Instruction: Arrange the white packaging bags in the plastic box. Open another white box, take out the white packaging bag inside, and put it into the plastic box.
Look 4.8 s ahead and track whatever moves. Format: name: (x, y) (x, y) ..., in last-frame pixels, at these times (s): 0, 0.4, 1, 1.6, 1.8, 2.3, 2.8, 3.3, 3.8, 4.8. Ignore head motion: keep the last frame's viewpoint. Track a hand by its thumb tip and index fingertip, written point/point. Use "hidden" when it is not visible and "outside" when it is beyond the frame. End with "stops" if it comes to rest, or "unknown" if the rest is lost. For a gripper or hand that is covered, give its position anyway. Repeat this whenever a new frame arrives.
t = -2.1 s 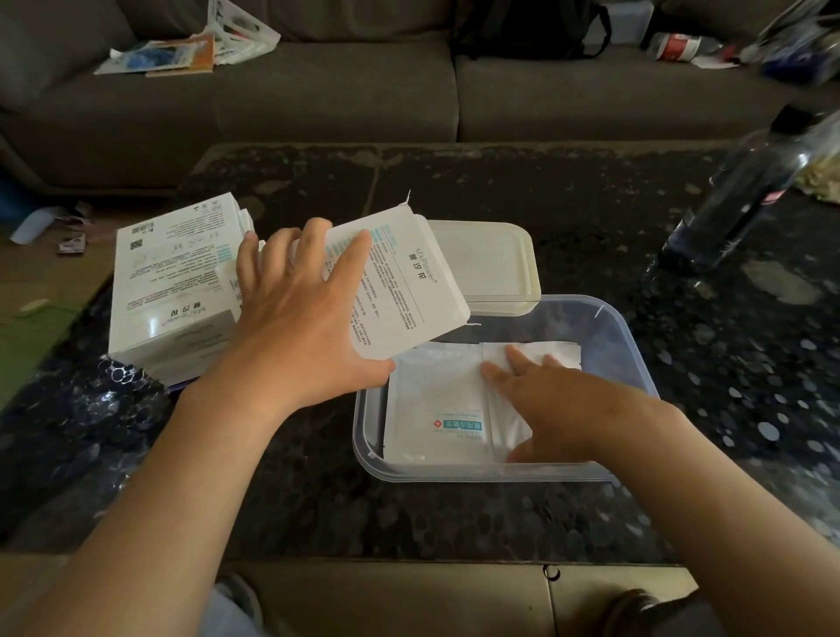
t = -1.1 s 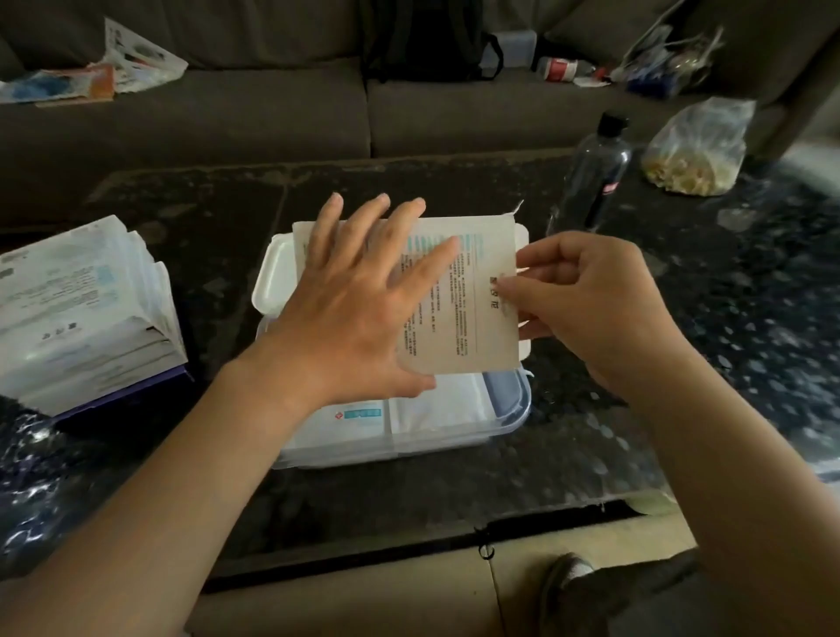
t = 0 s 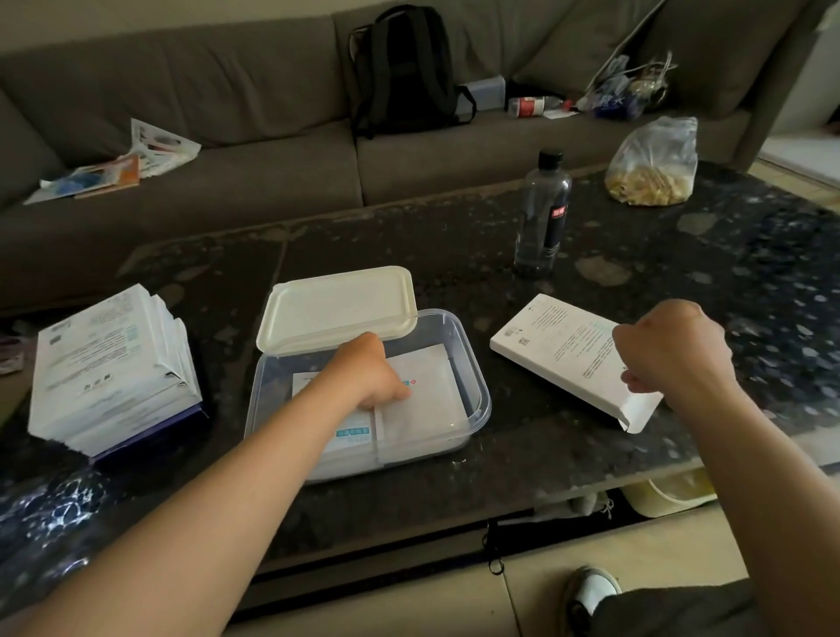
white cardboard box: (97, 359) (97, 359) (97, 359) (97, 359) (97, 359) (97, 359) (97, 359) (97, 359) (90, 355) (150, 335)
white packaging bag: (419, 395) (418, 395) (380, 372) (401, 379) (405, 384) (405, 397) (398, 395) (388, 392) (361, 397) (361, 397)
left hand: (407, 390)/(380, 365) (390, 386)/(377, 372) (386, 331)/(388, 315) (394, 341)/(401, 328) (379, 393)/(382, 382) (362, 453)/(366, 396) (354, 450)/(357, 396) (355, 451)/(364, 392) (186, 323)/(179, 309) (216, 317)/(165, 294)
right hand: (640, 344)/(628, 354) (565, 308)/(554, 305) (399, 332)/(385, 307) (427, 387)/(426, 367) (432, 401)/(431, 374) (408, 445)/(395, 384) (413, 437)/(388, 378) (399, 443)/(369, 382) (308, 392)/(309, 368) (244, 332)/(248, 327)

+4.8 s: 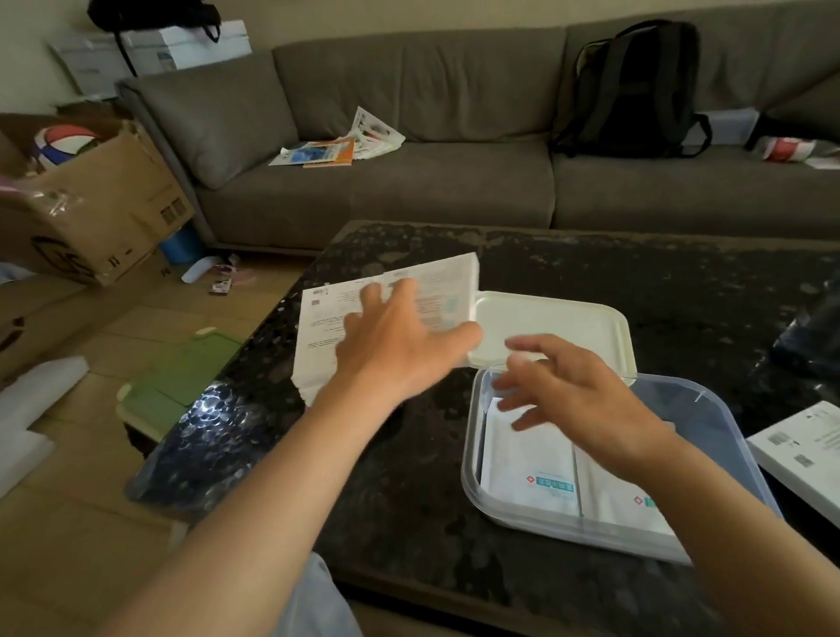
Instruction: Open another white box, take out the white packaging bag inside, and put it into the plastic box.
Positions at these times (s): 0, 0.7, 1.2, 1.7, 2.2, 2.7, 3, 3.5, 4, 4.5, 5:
white cardboard box: (387, 318) (585, 353) (546, 398) (509, 375) (496, 371) (494, 361) (495, 361) (498, 363) (503, 361) (493, 362) (495, 375)
left hand: (476, 328)/(422, 287) (540, 460)/(564, 320) (572, 482)/(576, 314) (542, 447)/(522, 304) (525, 439)/(507, 306) (524, 432)/(499, 295) (522, 435)/(500, 298) (528, 445)/(510, 299) (524, 446)/(511, 294) (521, 435)/(499, 299) (527, 445)/(514, 312)
right hand: (505, 354)/(497, 345) (646, 346)/(601, 321) (598, 339)/(585, 339) (551, 360)/(572, 297) (554, 351)/(567, 361) (624, 331)/(607, 344) (628, 318)/(609, 336) (587, 365)/(578, 342) (576, 370)/(584, 333) (568, 373)/(546, 355) (564, 385)/(539, 364)

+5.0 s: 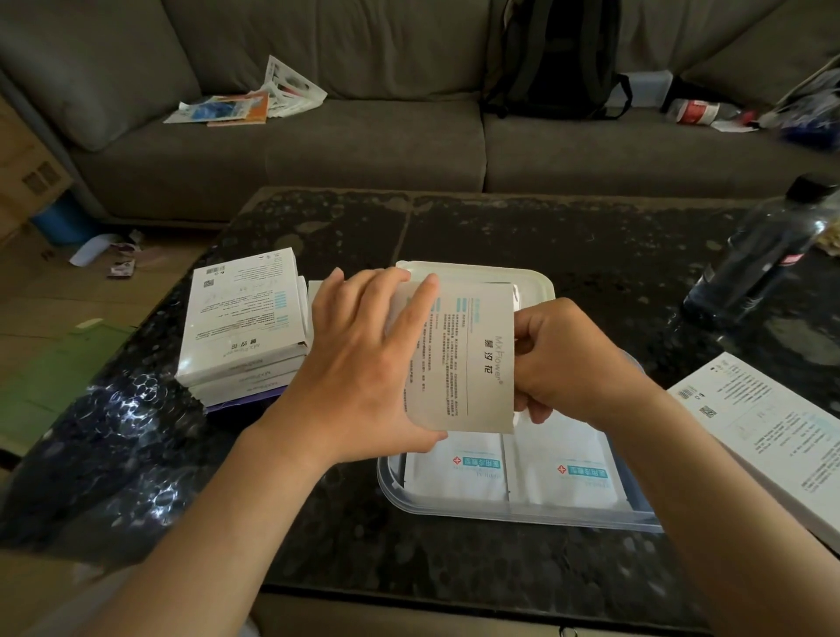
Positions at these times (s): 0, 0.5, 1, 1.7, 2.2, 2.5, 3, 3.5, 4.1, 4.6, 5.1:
white cardboard box: (412, 355) (405, 342) (389, 337) (362, 309) (348, 296) (352, 297) (356, 300) (366, 308) (374, 314) (385, 327) (409, 345)
white packaging bag: hidden hidden (507, 323) (527, 307) (525, 350) (457, 424) (452, 438) (452, 437) (451, 438) (455, 447) (455, 447)
left hand: (448, 428)/(428, 284) (438, 418)/(412, 276) (424, 408)/(392, 270) (408, 384)/(354, 245) (383, 371)/(317, 239) (388, 367)/(320, 237) (391, 370)/(327, 241) (401, 374)/(337, 246) (407, 384)/(352, 256) (421, 400)/(378, 263) (443, 417)/(417, 274)
right hand: (486, 360)/(460, 339) (480, 332)/(472, 334) (490, 298)/(498, 312) (565, 295)/(551, 266) (558, 336)/(529, 331) (496, 417)/(432, 387) (437, 478)/(423, 407) (439, 488)/(424, 398) (434, 487)/(421, 398) (469, 336)/(478, 334) (480, 352)/(500, 335)

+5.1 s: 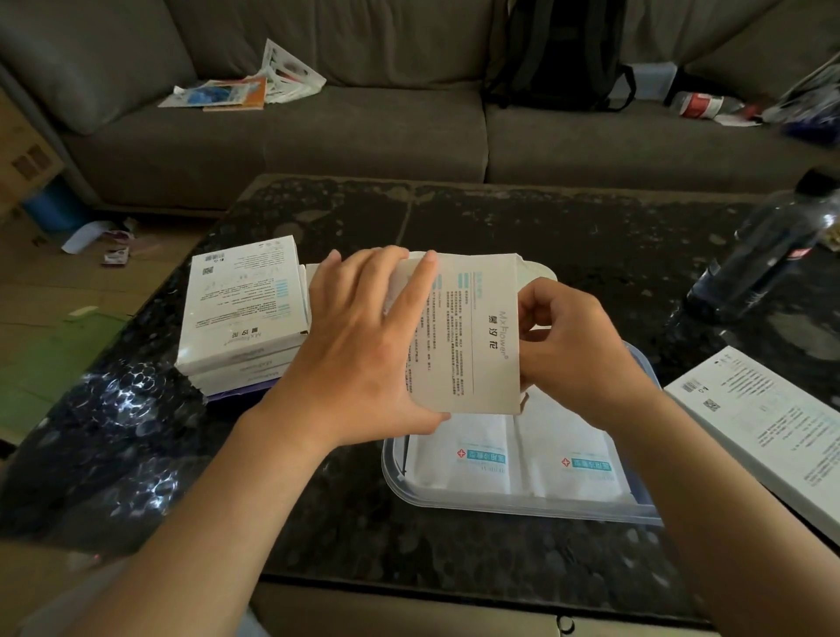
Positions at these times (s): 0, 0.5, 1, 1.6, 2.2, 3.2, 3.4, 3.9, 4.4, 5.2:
white cardboard box: (415, 335) (422, 338) (401, 332) (393, 325) (391, 316) (406, 317) (406, 317) (406, 319) (408, 321) (425, 338)
white packaging bag: hidden hidden (518, 330) (541, 324) (616, 357) (555, 436) (555, 437) (562, 436) (562, 435) (569, 444)
left hand: (449, 408)/(424, 263) (454, 411)/(433, 266) (436, 402)/(407, 267) (431, 397)/(400, 261) (425, 392)/(380, 253) (437, 396)/(392, 256) (436, 396)/(391, 257) (437, 398)/(394, 258) (437, 399)/(394, 258) (456, 422)/(432, 268)
right hand: (486, 343)/(507, 326) (471, 346)/(478, 307) (504, 322)/(489, 319) (532, 327)/(522, 303) (626, 348)/(615, 343) (517, 463)/(502, 393) (533, 484)/(496, 399) (536, 486)/(508, 399) (535, 485)/(507, 398) (508, 347)/(528, 339)

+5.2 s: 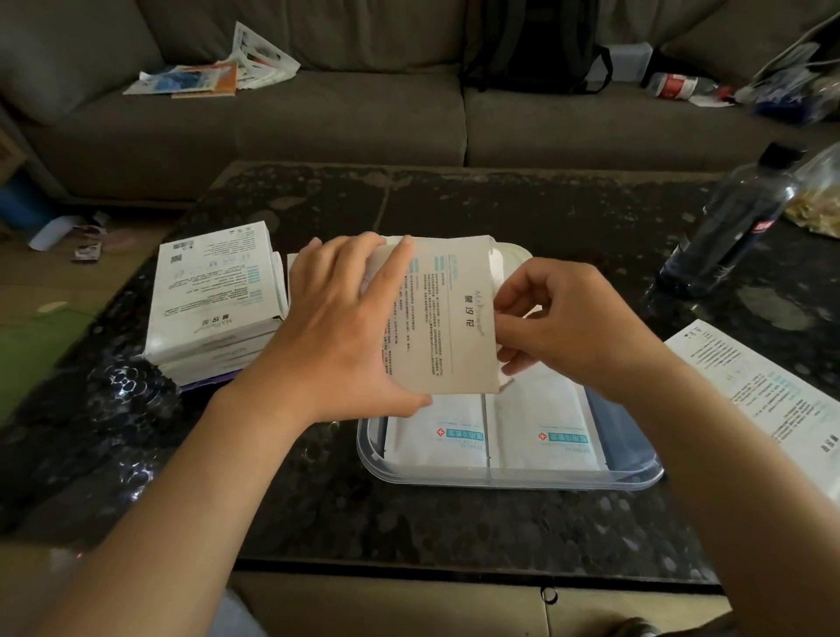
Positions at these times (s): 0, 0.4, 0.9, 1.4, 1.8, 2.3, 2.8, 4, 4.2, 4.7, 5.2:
white cardboard box: (396, 318) (404, 323) (391, 316) (367, 306) (326, 282) (330, 270) (333, 274) (351, 283) (352, 285) (351, 283) (359, 290)
white packaging bag: hidden hidden hidden (492, 298) (522, 282) (489, 334) (430, 396) (428, 407) stops
left hand: (429, 399)/(402, 247) (433, 403)/(414, 252) (421, 393)/(403, 247) (403, 382)/(373, 239) (375, 357)/(324, 216) (372, 342)/(308, 211) (375, 345)/(312, 214) (388, 354)/(331, 222) (389, 355)/(334, 223) (389, 356)/(332, 222) (395, 365)/(341, 226)
right hand: (480, 324)/(500, 315) (470, 337)/(482, 303) (471, 313)/(471, 304) (474, 302)/(473, 278) (542, 287)/(527, 257) (513, 335)/(483, 321) (403, 438)/(404, 385) (425, 460)/(404, 375) (426, 459)/(405, 374) (427, 458)/(411, 367) (425, 456)/(411, 367)

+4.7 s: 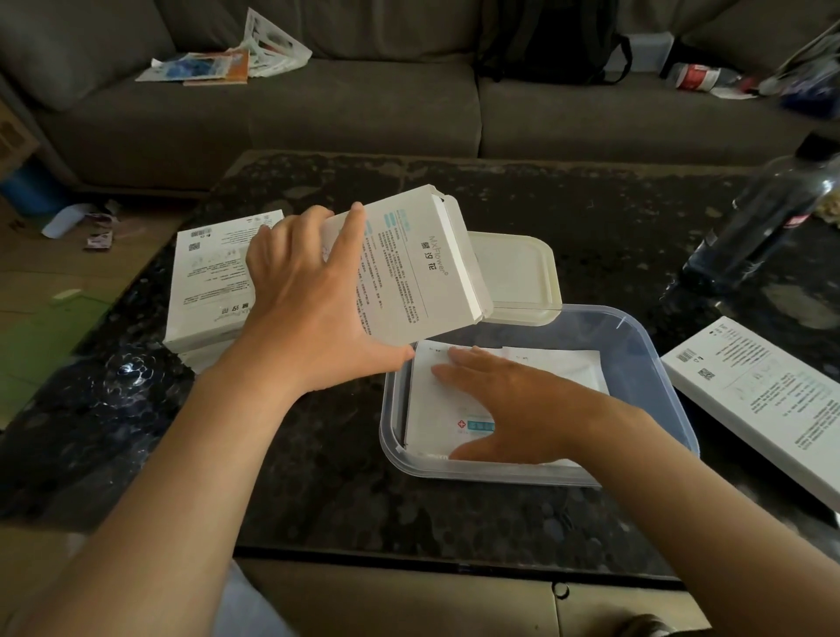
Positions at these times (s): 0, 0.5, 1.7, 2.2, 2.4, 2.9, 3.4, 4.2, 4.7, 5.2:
white cardboard box: (375, 273) (383, 280) (426, 309) (410, 303) (402, 301) (403, 287) (403, 288) (414, 298) (415, 301) (418, 303)
white packaging bag: hidden hidden hidden (553, 306) (577, 289) (561, 339) (555, 392) (555, 404) stops
left hand: (413, 348)/(356, 210) (419, 357)/(365, 215) (455, 387)/(439, 239) (441, 387)/(422, 236) (438, 382)/(417, 233) (440, 368)/(403, 221) (439, 369)/(403, 222) (442, 381)/(413, 234) (446, 383)/(416, 236) (446, 386)/(418, 238)
right hand: (448, 451)/(431, 359) (447, 450)/(432, 359) (489, 320)/(490, 291) (536, 304)/(519, 283) (590, 297)/(569, 271) (581, 363)/(529, 335) (522, 429)/(513, 384) (537, 453)/(501, 367) (539, 454)/(513, 371) (539, 452)/(513, 372)

